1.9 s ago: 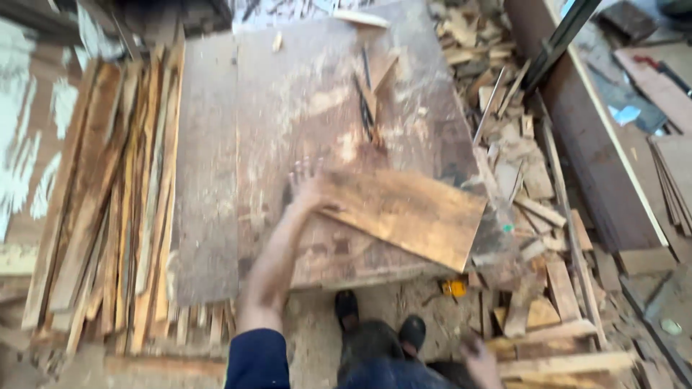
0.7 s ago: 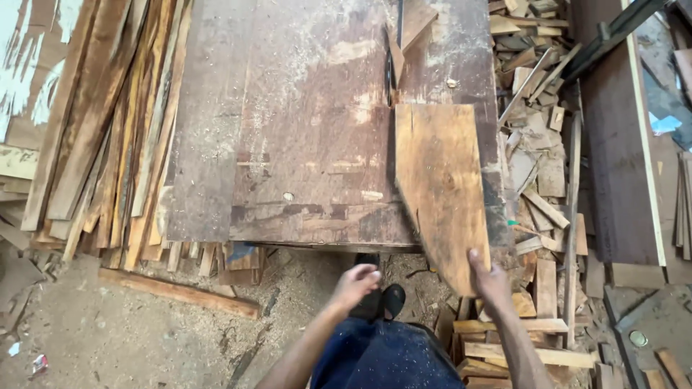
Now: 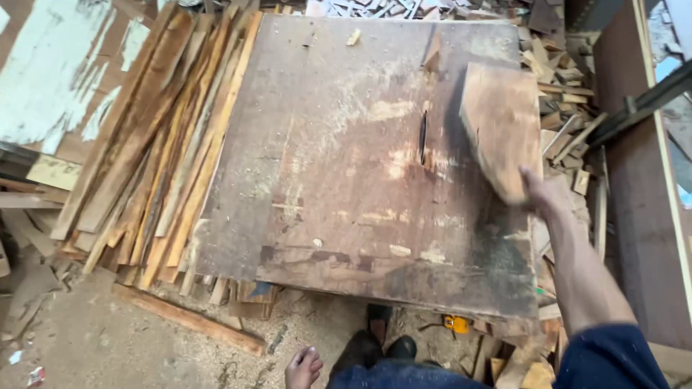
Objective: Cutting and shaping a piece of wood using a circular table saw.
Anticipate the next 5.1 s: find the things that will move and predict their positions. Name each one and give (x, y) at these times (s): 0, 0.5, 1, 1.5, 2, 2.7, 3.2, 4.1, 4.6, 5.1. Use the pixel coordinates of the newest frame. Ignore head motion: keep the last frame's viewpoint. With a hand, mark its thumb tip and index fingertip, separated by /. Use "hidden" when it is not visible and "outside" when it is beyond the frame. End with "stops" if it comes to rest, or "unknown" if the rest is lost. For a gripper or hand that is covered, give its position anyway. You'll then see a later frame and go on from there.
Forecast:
wooden board with a curved edge: (502, 124) (474, 268) (453, 225) (440, 202) (432, 181) (434, 176) (437, 170) stops
left hand: (314, 348)/(315, 346) (371, 326)/(364, 314) (425, 332)/(411, 292) (455, 302)/(416, 257) (454, 270)/(415, 235) (454, 259)/(416, 226) (449, 257)/(411, 221) (444, 252)/(412, 221) (437, 259)/(405, 228) (426, 253)/(400, 216)
right hand: (524, 171)/(519, 187) (484, 347)/(488, 368) (433, 316)/(474, 289) (448, 267)/(466, 241) (443, 229)/(457, 204) (441, 222)/(454, 197) (441, 220)/(455, 195) (438, 220)/(453, 196) (435, 227)/(450, 204) (431, 218)/(450, 196)

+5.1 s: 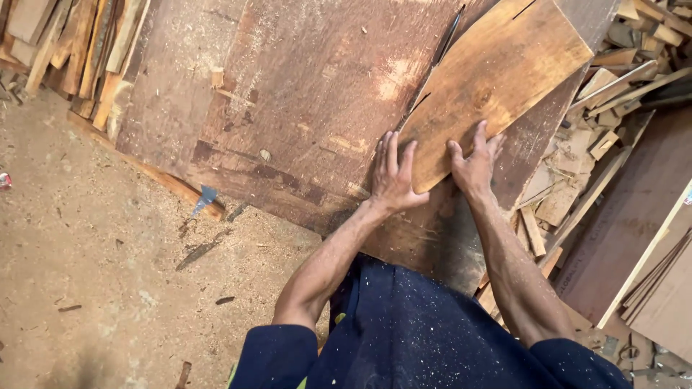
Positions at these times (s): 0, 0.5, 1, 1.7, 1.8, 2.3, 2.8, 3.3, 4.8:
wooden board with a curved edge: (489, 84) (494, 86) (493, 84) (496, 86) (495, 86) (495, 81) (477, 121) (412, 197) (305, 117)
left hand: (427, 191)/(411, 139) (415, 185)/(408, 133) (413, 179)/(407, 125) (405, 174)/(403, 122) (405, 174)/(404, 120) (405, 167)/(408, 111) (386, 199)/(386, 157) (372, 183)/(364, 153) (304, 216)/(287, 157)
right hand: (449, 143)/(487, 119) (446, 149)/(485, 125) (446, 144)/(485, 122) (438, 150)/(477, 130) (438, 147)/(478, 127) (441, 140)/(482, 121) (422, 181)/(460, 158) (455, 219)/(509, 202) (357, 211)/(374, 181)

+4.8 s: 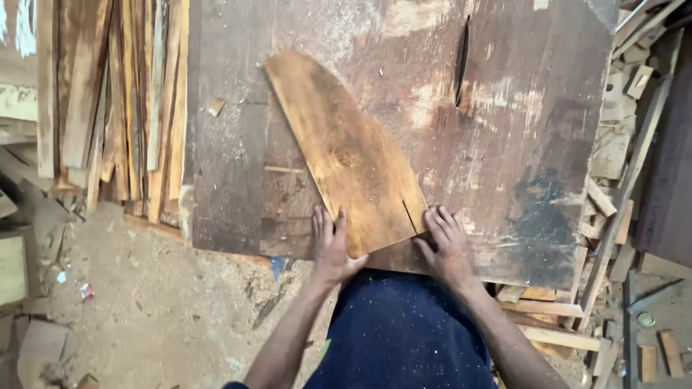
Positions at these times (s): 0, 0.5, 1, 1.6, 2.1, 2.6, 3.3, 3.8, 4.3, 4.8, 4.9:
wooden board with a curved edge: (348, 160) (414, 73) (418, 65) (418, 60) (414, 64) (414, 54) (413, 54) (410, 43) (415, 31) (394, 112) (391, 132)
narrow pointed wood offcut: hidden hidden hidden hidden hidden hidden hidden hidden hidden (442, 184) (437, 207)
left hand: (367, 252)/(341, 202) (383, 186)/(371, 121) (381, 162)/(376, 90) (387, 154)/(379, 79) (390, 161)/(376, 89) (404, 141)/(383, 71) (421, 149)/(389, 85) (425, 136)/(391, 74) (428, 128)/(395, 64) (401, 212)/(356, 164) (391, 211)/(342, 174)
right hand: (418, 237)/(430, 206) (439, 193)/(446, 171) (440, 170)/(449, 147) (444, 158)/(451, 137) (446, 162)/(453, 145) (464, 133)/(466, 116) (479, 133)/(482, 112) (481, 119)/(484, 99) (483, 111)/(486, 91) (437, 202)/(464, 187) (432, 214)/(455, 203)

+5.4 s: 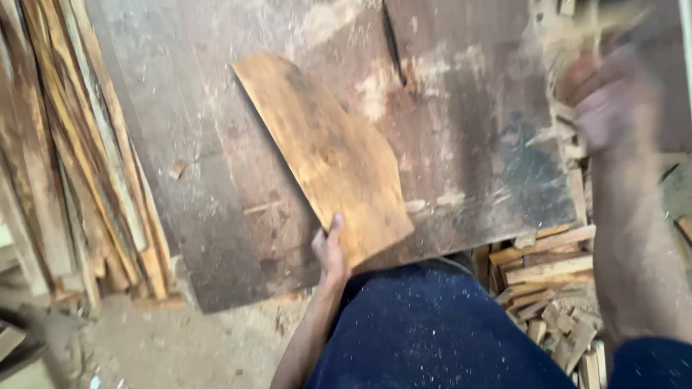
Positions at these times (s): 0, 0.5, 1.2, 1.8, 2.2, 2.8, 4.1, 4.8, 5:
wooden board with a curved edge: (330, 160) (312, 111) (315, 50) (318, 45) (321, 50) (322, 52) (333, 173) (451, 238) (479, 314)
left hand: (339, 217)/(343, 216) (287, 159)/(284, 80) (277, 103)/(307, 33) (279, 103)/(304, 32) (280, 105)/(300, 28) (281, 114)/(295, 35) (261, 191)/(258, 154) (347, 237)/(338, 222) (419, 276)/(405, 262)
right hand: (525, 129)/(520, 129) (367, 231)/(402, 166) (369, 179)/(396, 123) (376, 175)/(399, 108) (384, 170)/(403, 107) (391, 173)/(406, 103) (414, 252)/(397, 241) (409, 269)/(399, 260) (439, 300)/(422, 277)

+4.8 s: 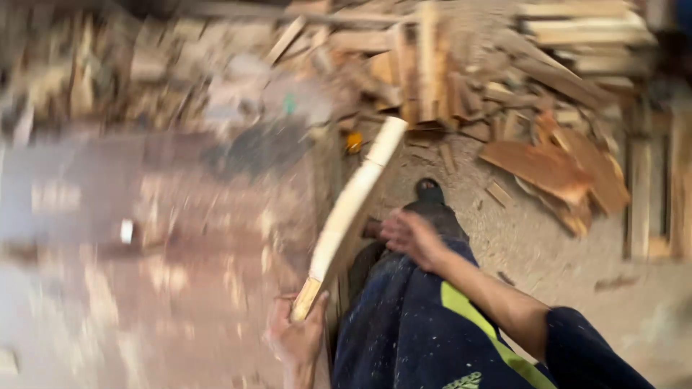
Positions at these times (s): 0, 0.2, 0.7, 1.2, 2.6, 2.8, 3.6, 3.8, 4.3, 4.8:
wooden board with a curved edge: (348, 216) (457, 194) (665, 60) (617, 75) hidden hidden hidden hidden hidden hidden
rectangular wooden plank: hidden hidden hidden hidden (286, 245) (289, 260) (383, 380) (411, 235) (359, 146) (273, 107)
left hand: (320, 294)/(304, 295) (398, 227)/(383, 228) (457, 210)/(436, 201) (402, 279)/(402, 280) (353, 260)/(350, 256) (351, 270)/(350, 269) outside (486, 334)/(456, 303) (519, 224)/(410, 232) (451, 183)/(346, 201)
right hand: (399, 216)/(391, 214) (444, 198)/(419, 199) (608, 93)/(588, 98) (473, 124)/(474, 118) unknown

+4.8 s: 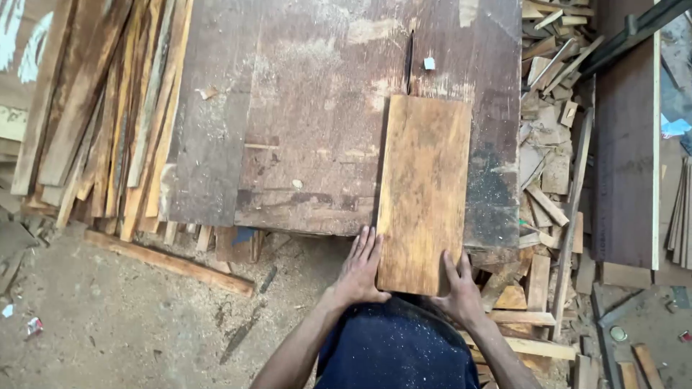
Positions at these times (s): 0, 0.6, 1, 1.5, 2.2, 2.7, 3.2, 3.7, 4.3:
rectangular wooden plank: (424, 194) (431, 171) (431, 163) (431, 159) (407, 218) (403, 197) (339, 203) (327, 177) (342, 154)
left hand: (388, 297)/(376, 234) (402, 272)/(384, 214) (398, 260)/(386, 204) (398, 251)/(387, 196) (328, 265)/(330, 240) (370, 279)/(353, 259) (337, 291)/(303, 230) (249, 253)/(272, 196) (257, 220)/(282, 164)
right hand: (429, 300)/(447, 250) (439, 280)/(455, 230) (436, 269)/(454, 219) (435, 261)/(453, 212) (387, 336)/(391, 296) (456, 238)/(498, 218) (373, 306)/(368, 245) (279, 277)/(308, 236) (281, 241)/(315, 206)

